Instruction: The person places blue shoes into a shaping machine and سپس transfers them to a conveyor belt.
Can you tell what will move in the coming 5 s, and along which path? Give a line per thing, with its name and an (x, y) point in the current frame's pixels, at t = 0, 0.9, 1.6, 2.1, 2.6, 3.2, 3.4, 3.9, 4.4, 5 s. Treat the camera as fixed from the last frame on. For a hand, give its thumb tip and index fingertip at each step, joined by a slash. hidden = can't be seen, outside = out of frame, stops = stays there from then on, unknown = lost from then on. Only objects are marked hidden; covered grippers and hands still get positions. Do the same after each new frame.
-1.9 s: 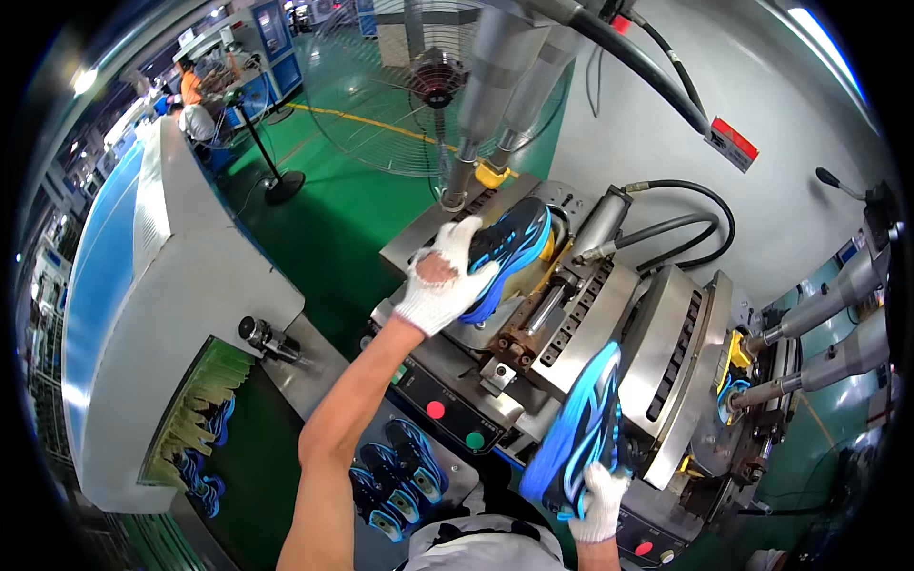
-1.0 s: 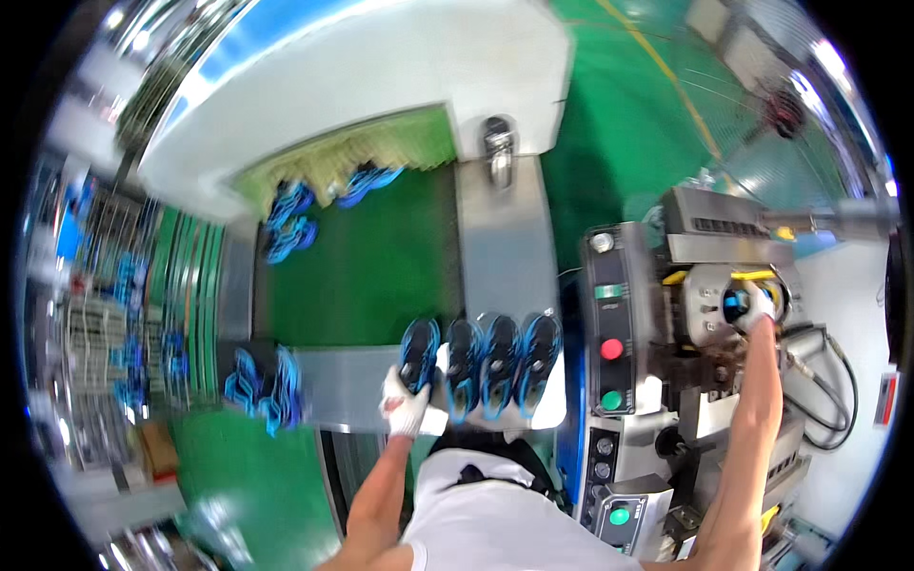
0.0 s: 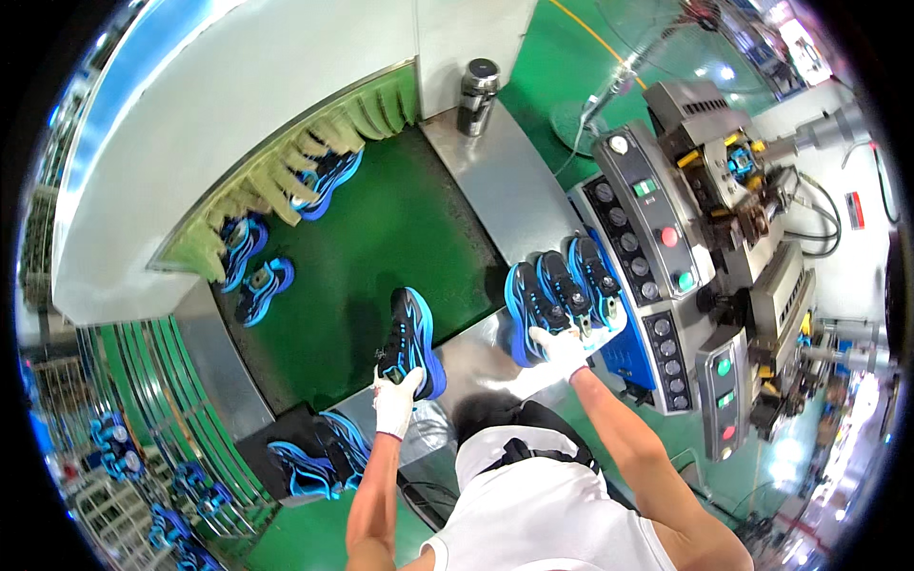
blue and black sneaker: (410, 343) outside outside outside outside outside outside outside outside hidden
blue and black sneaker: (530, 314) outside outside outside outside outside outside outside hidden hidden
blue and black sneaker: (797, 340) (797, 340) (797, 340) (797, 340) (797, 340) (797, 340) (797, 340) (777, 335) (789, 347) (554, 361)
blue and black sneaker: (264, 290) (264, 290) (264, 290) (264, 290) (268, 292) (588, 312) (726, 385) (720, 453) (763, 422) (763, 327)
left hand: (420, 373)/(386, 366) outside/(670, 553) (633, 511)/(633, 503) (326, 329)/(295, 323) (258, 299)/(247, 303) (588, 329)/(595, 318) (728, 390)/(750, 364) (768, 336)/(768, 308) (781, 335)/(773, 320) (523, 369)/(496, 348)
right hand: (534, 337)/(556, 321) outside (666, 550)/(668, 548) (628, 414)/(640, 401) (624, 399)/(637, 386) (584, 348)/(591, 329) (692, 394)/(697, 374) (700, 474)/(696, 468) (752, 439)/(749, 437) (760, 314)/(757, 325)

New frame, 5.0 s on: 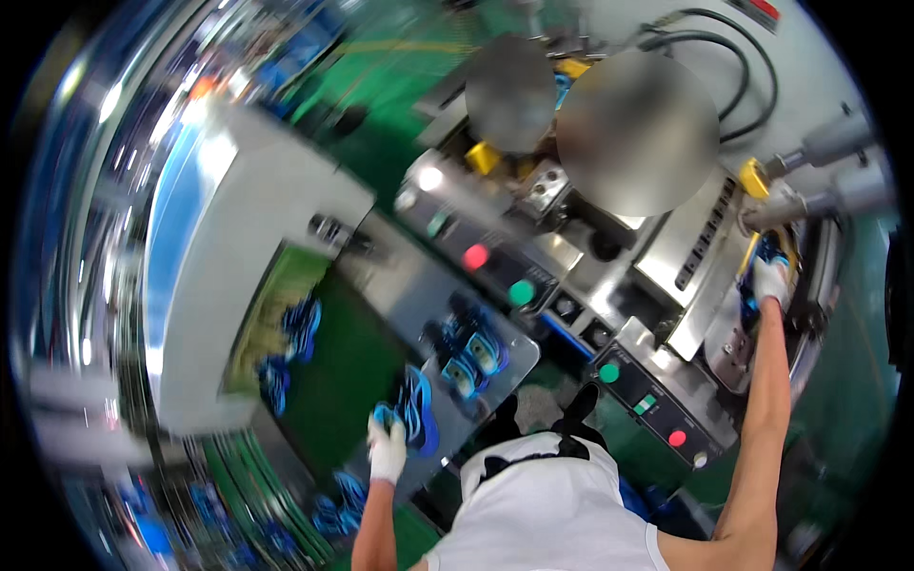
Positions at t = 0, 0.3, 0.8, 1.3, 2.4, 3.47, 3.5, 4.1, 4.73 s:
blue and black sneaker: (561, 89) (561, 89) (561, 89) (561, 89) (561, 89) (579, 115) (584, 115) (480, 143) (397, 411)
blue and black sneaker: (411, 410) (429, 372) (435, 387) stops
blue and black sneaker: (767, 271) (759, 252) (796, 271) stops
blue and black sneaker: (303, 328) (303, 328) (305, 325) (338, 337) (607, 295) (630, 333) (632, 335) (597, 210) (586, 139)
left hand: (403, 418)/(387, 406) (457, 379)/(432, 377) (325, 338)/(322, 332) (341, 345)/(326, 332) (498, 301)/(495, 266) (566, 140)/(564, 107) (572, 140)/(569, 105) (466, 171)/(448, 136) (400, 421)/(376, 419)
right hand: (756, 257)/(764, 271) (751, 264)/(774, 254) (568, 368)/(589, 330) (487, 343)/(508, 323) (608, 355)/(614, 314) (621, 378)/(638, 345) (623, 380)/(641, 348) (613, 244)/(612, 233) (579, 131)/(587, 133)

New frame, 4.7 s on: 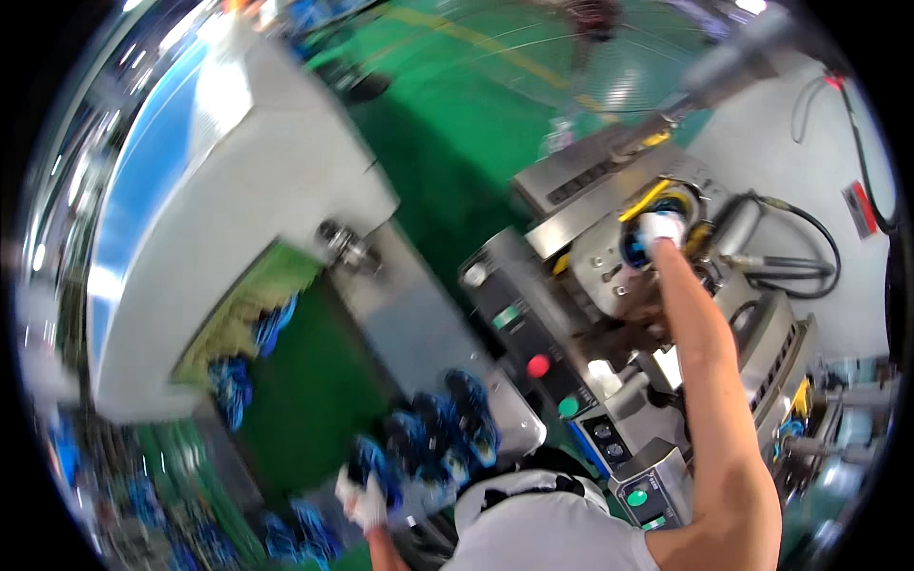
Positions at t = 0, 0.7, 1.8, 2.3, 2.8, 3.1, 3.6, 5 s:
blue and black sneaker: (374, 471) (385, 459) (393, 463) stops
blue and black sneaker: (790, 431) (790, 431) (790, 431) (790, 431) (790, 431) (790, 431) (790, 431) (739, 414)
blue and black sneaker: (650, 236) (684, 224) stops
blue and black sneaker: (231, 393) (231, 393) (287, 430) (570, 560) outside outside (685, 562) outside
left hand: (373, 478)/(345, 469) (412, 478)/(387, 451) (271, 429)/(267, 422) outside (643, 526)/(665, 508) (623, 542)/(648, 526) (599, 513)/(617, 496) (741, 410)/(739, 393)
right hand: (645, 223)/(649, 226) (588, 406)/(592, 376) (461, 507)/(481, 488) (547, 544)/(572, 524) outside outside outside/(667, 557) outside

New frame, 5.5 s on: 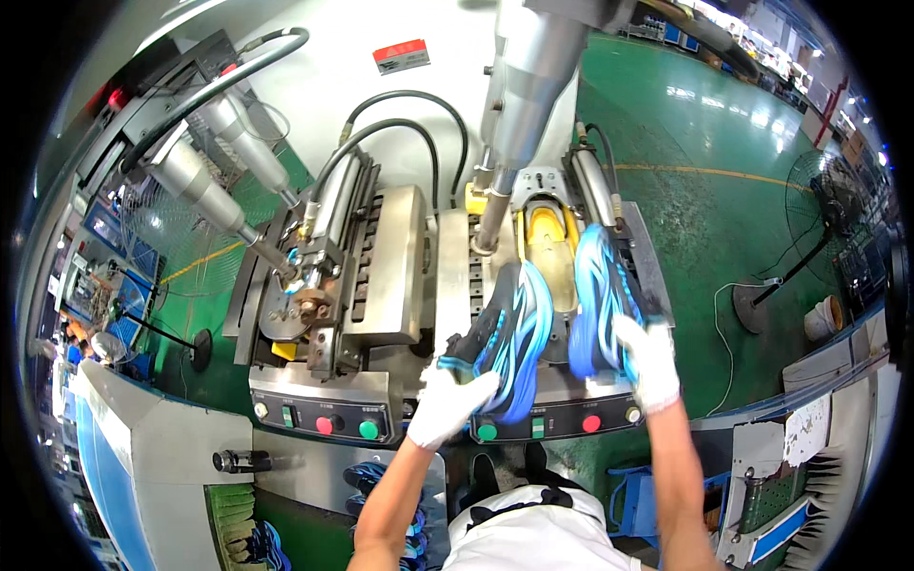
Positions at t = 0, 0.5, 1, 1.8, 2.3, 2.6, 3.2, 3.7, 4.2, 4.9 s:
blue and black sneaker: (504, 340) outside (392, 569) outside stops
blue and black sneaker: (293, 268) (293, 268) (293, 268) (293, 268) (293, 268) (293, 268) (293, 268) (293, 268) (319, 272) (290, 287)
blue and black sneaker: (606, 304) (573, 252) (564, 238) stops
blue and black sneaker: (268, 541) (268, 541) (268, 541) (289, 535) (330, 550) (367, 489) (473, 368) (460, 396) (465, 394) (461, 380)
left hand: (497, 382)/(480, 348) outside (416, 569)/outside (297, 540)/(288, 539) (319, 554)/(309, 537) (311, 504)/(291, 483) (360, 462)/(346, 445) (338, 449)/(321, 431) (327, 315)/(324, 295) (294, 298)/(273, 279)
right hand: (618, 328)/(615, 315) (556, 247)/(567, 252) (503, 395)/(497, 358) (523, 505)/(524, 472) (384, 542)/(375, 530) (408, 521)/(391, 504) (497, 418)/(492, 396) (485, 440)/(478, 431) (486, 439)/(479, 407) (461, 408)/(464, 384)

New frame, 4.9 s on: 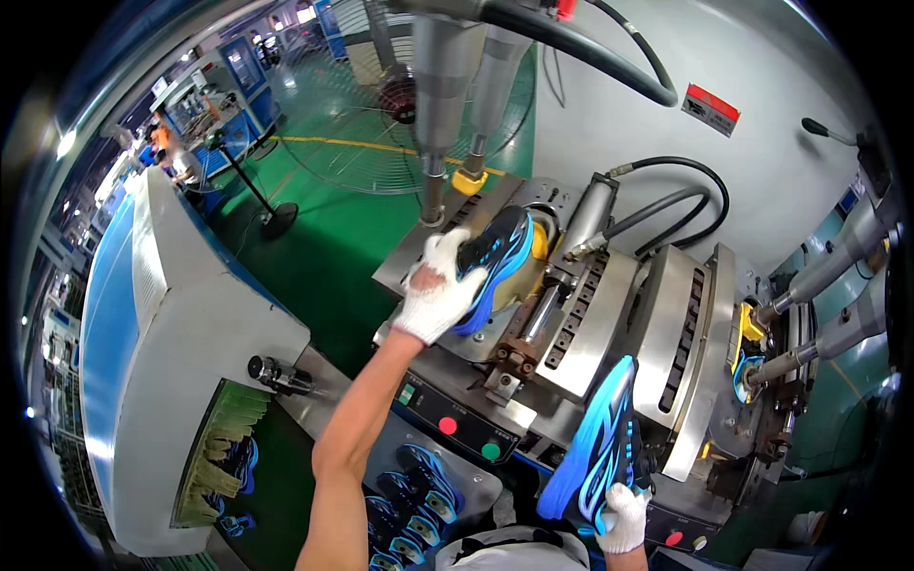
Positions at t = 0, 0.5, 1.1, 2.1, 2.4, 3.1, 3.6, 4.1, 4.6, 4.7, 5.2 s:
blue and black sneaker: (381, 558) (381, 558) (381, 558) (360, 561) outside hidden hidden hidden hidden hidden hidden
blue and black sneaker: (496, 267) (313, 499) outside outside (354, 560) hidden hidden hidden hidden hidden hidden
blue and black sneaker: (597, 447) (536, 269) (507, 270) (516, 252) stops
blue and black sneaker: (237, 524) (237, 524) (237, 524) (237, 524) (237, 524) (237, 524) (237, 524) (237, 524) (237, 524) (244, 538) (295, 555)
left hand: (480, 276)/(462, 238) (317, 521)/(290, 505) outside outside outside outside outside (281, 528)/(280, 524) (254, 532)/(237, 533) (242, 535)/(231, 533) (309, 555)/(301, 549)
right hand: (611, 487)/(615, 461) (526, 252)/(530, 251) (502, 261)/(509, 246) (357, 567)/(364, 541) outside/(424, 565) unknown

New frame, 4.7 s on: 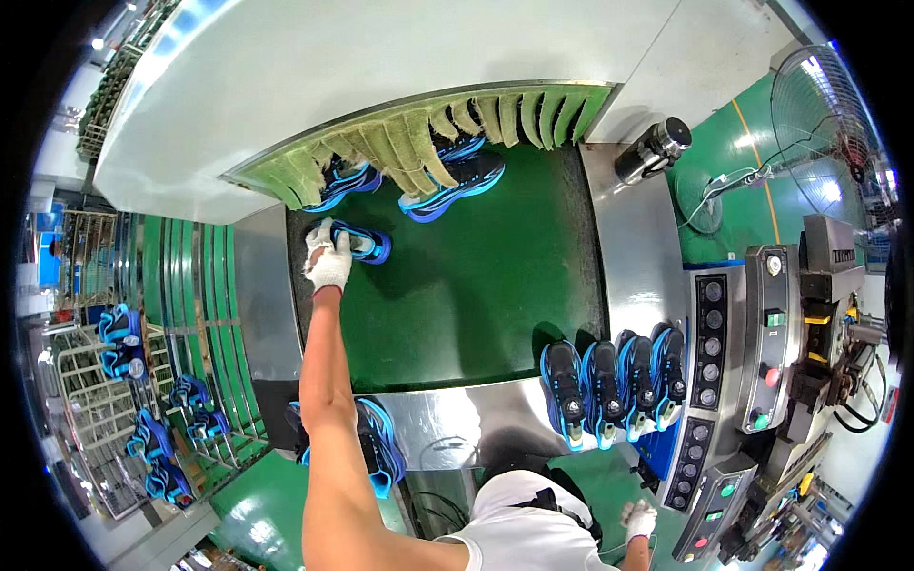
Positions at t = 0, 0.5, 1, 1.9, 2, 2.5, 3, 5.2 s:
blue and black sneaker: hidden (776, 502) (776, 502) (786, 510) (784, 517) (564, 449) (525, 399) (723, 533)
blue and black sneaker: (353, 243) (544, 379) (724, 554) (721, 564) (753, 547) (771, 473) (776, 489) (776, 489)
blue and black sneaker: (453, 186) (453, 186) (453, 186) (453, 186) (453, 186) (453, 186) (453, 186) (745, 448)
left hand: (347, 234)/(328, 220) (519, 367)/(521, 354) (752, 548)/(783, 536) (780, 498)/(788, 477) (772, 505)/(786, 478) (547, 466)/(510, 427) (516, 421)/(490, 398) (809, 405)/(825, 392)
right hand: (638, 500)/(636, 498) (591, 451)/(626, 413) (696, 558)/(699, 546) (699, 570)/(694, 568) (736, 550)/(732, 547) (770, 461)/(764, 466) (727, 471)/(753, 470) (763, 514)/(774, 475)

